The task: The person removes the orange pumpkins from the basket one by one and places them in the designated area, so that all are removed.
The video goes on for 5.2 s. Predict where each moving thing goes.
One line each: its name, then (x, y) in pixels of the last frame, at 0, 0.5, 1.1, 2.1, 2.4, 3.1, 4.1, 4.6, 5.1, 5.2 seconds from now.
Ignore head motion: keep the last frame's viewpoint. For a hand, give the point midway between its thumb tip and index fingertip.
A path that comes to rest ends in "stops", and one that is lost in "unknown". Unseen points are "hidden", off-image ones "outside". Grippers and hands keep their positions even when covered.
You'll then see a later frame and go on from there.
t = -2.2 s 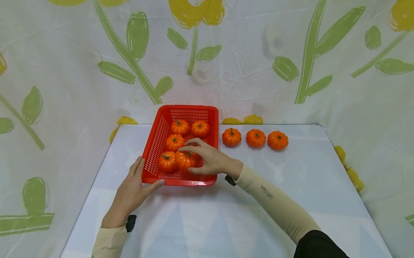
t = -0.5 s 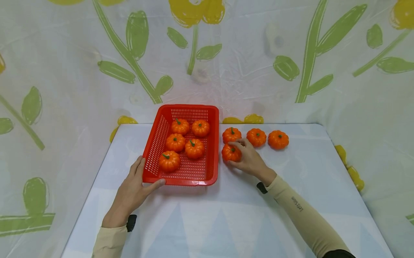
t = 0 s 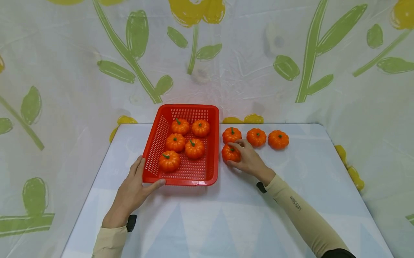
right hand: (227, 154) (226, 154) (226, 154) (226, 143) (218, 140) (194, 138) (184, 143) (186, 147) stops

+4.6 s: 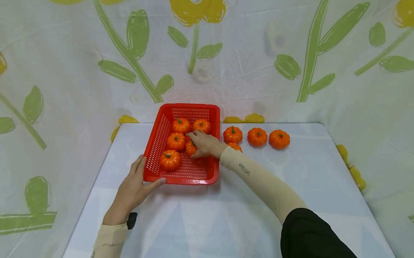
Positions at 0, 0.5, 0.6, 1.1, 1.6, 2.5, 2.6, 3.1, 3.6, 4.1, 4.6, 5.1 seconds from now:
small orange pumpkin: (195, 148) (195, 148) (194, 148) (194, 147) (193, 145) (195, 143) (197, 143) (208, 136) (227, 138) (248, 145) (258, 153) (257, 156)
right hand: (186, 147) (188, 149) (188, 149) (188, 148) (187, 146) (190, 145) (192, 144) (202, 136) (222, 138) (243, 144) (255, 152) (253, 155)

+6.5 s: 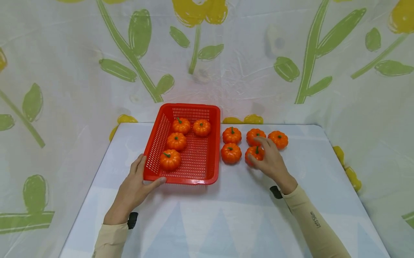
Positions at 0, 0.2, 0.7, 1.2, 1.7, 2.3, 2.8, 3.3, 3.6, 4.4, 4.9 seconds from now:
small orange pumpkin: (170, 160) (170, 160) (170, 160) (170, 160) (170, 160) (170, 160) (170, 160) (169, 160) (169, 162) (171, 162) (175, 147)
right hand: (250, 148) (245, 147) (226, 149) (202, 138) (173, 130) (160, 140) (163, 152) (164, 159) (164, 162) (165, 163) (170, 148)

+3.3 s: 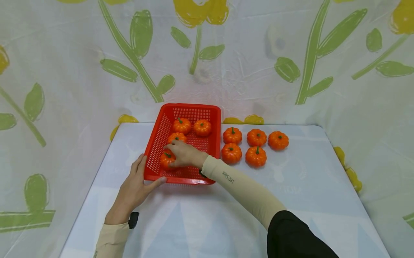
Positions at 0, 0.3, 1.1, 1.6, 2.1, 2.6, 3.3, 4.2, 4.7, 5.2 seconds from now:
small orange pumpkin: (170, 160) (170, 162) (172, 162) (176, 148) (206, 146) (234, 146) (234, 168) (232, 175) stops
right hand: (164, 158) (165, 162) (166, 163) (171, 148) (200, 145) (230, 145) (231, 169) (227, 176) stops

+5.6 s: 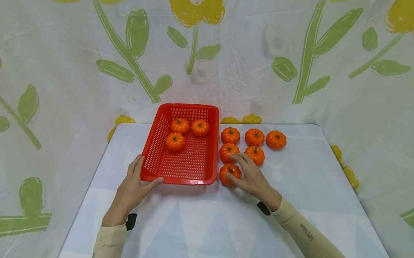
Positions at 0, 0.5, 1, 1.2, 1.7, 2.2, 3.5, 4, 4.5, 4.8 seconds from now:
small orange pumpkin: (175, 142) (175, 142) (175, 142) (175, 142) (175, 142) (175, 142) (174, 143) (172, 141) (175, 130) (182, 127)
right hand: (227, 167) (215, 155) (191, 138) (179, 130) (160, 120) (165, 131) (168, 142) (166, 141) (170, 130) (177, 126)

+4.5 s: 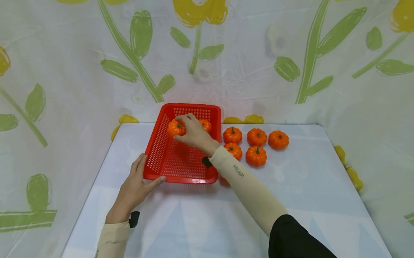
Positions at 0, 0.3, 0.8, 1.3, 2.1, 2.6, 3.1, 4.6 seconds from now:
small orange pumpkin: (177, 129) (184, 126) (203, 127) (224, 133) (249, 152) (260, 166) (258, 173) (258, 175)
right hand: (173, 129) (180, 125) (199, 125) (220, 132) (245, 153) (256, 167) (255, 174) (254, 176)

